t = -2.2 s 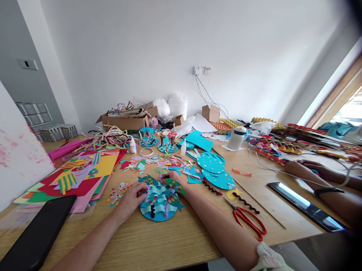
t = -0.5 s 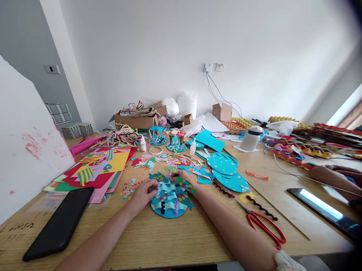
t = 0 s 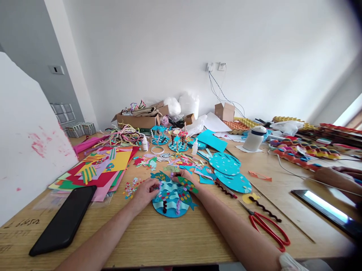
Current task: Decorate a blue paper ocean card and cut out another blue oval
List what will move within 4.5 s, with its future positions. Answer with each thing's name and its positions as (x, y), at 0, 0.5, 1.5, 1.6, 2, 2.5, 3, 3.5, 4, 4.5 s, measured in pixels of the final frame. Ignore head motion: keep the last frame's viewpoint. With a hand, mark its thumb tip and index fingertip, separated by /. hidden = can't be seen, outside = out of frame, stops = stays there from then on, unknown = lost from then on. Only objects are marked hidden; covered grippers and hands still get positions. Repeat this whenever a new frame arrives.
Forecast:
left hand: (158, 191)/(160, 190) (158, 191)/(160, 189) (158, 190)/(160, 187) (158, 190)/(159, 187) (156, 189)/(160, 187) (153, 187)/(155, 190) (148, 181)/(150, 177) (144, 202)/(141, 188) (149, 205)/(144, 190) (148, 206)/(145, 191)

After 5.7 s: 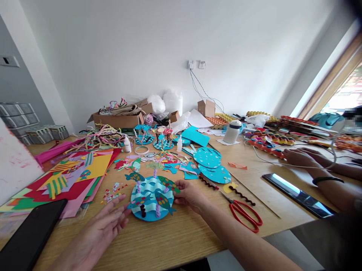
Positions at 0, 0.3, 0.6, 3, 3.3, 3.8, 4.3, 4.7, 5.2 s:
blue paper ocean card with fish and waves: (152, 198) (156, 192) (163, 182) (207, 155) stops
left hand: (126, 213)/(125, 198) (128, 204)/(128, 191) (140, 193)/(139, 180) (197, 157)/(195, 152) (199, 163)/(194, 164) (193, 246)/(186, 253) (120, 234)/(138, 224) (125, 213)/(138, 192) (121, 201)/(125, 201)
right hand: (169, 193)/(173, 187) (174, 189)/(177, 182) (182, 181)/(184, 174) (219, 157)/(219, 157) (236, 164)/(234, 162) (190, 190)/(184, 195) (168, 211)/(162, 218) (161, 207)/(157, 213) (158, 199)/(156, 204)

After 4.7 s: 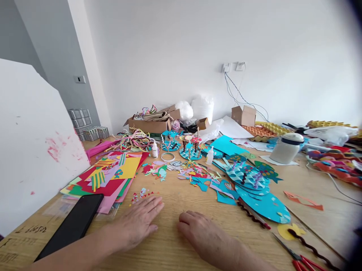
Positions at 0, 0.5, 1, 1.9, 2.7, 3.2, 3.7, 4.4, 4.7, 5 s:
left hand: (150, 226)/(164, 205) (147, 210)/(150, 211) (164, 204)/(173, 205) (190, 202)/(192, 196) (183, 201)/(190, 196) (183, 200)/(190, 194) (187, 205)/(194, 198) (182, 206)/(190, 199) (188, 210)/(194, 201) (186, 212)/(193, 203)
right hand: (190, 232)/(185, 238) (185, 219)/(183, 224) (184, 211)/(182, 218) (192, 197)/(188, 203) (193, 199)/(193, 208) (191, 198)/(190, 201) (190, 204)/(192, 208) (189, 201)/(186, 201) (190, 204)/(191, 207) (191, 205)/(191, 209)

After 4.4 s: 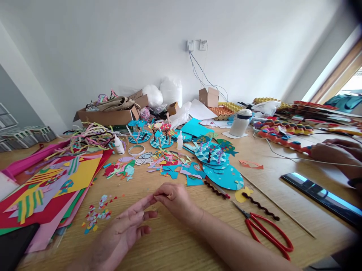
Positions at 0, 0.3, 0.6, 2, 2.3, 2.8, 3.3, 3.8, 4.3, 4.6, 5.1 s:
left hand: (144, 209)/(154, 196) (150, 212)/(159, 197) (149, 214)/(158, 200) (146, 221)/(151, 197) (148, 222)/(152, 197) (151, 221)/(153, 192) (151, 219)/(155, 192) (153, 224)/(155, 194) (151, 222)/(148, 191) (157, 221)/(156, 193) (149, 222)/(149, 192)
right hand: (156, 196)/(152, 198) (158, 199)/(159, 202) (159, 201)/(159, 204) (154, 196)/(152, 202) (154, 198)/(153, 203) (157, 194)/(157, 199) (154, 194)/(155, 201) (159, 196)/(158, 201) (153, 194)/(156, 198) (158, 194)/(156, 203) (158, 194)/(158, 201)

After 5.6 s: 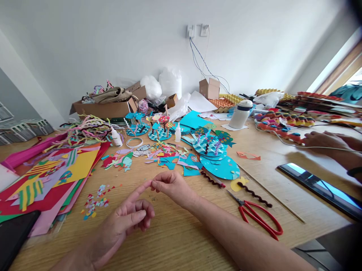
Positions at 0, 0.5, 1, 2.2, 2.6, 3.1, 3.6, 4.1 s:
left hand: (147, 209)/(147, 181) (143, 206)/(148, 182) (142, 207)/(144, 182) (137, 205)/(145, 183) (143, 212)/(147, 186) (135, 202)/(145, 182) (123, 188)/(135, 174) (138, 203)/(139, 178)

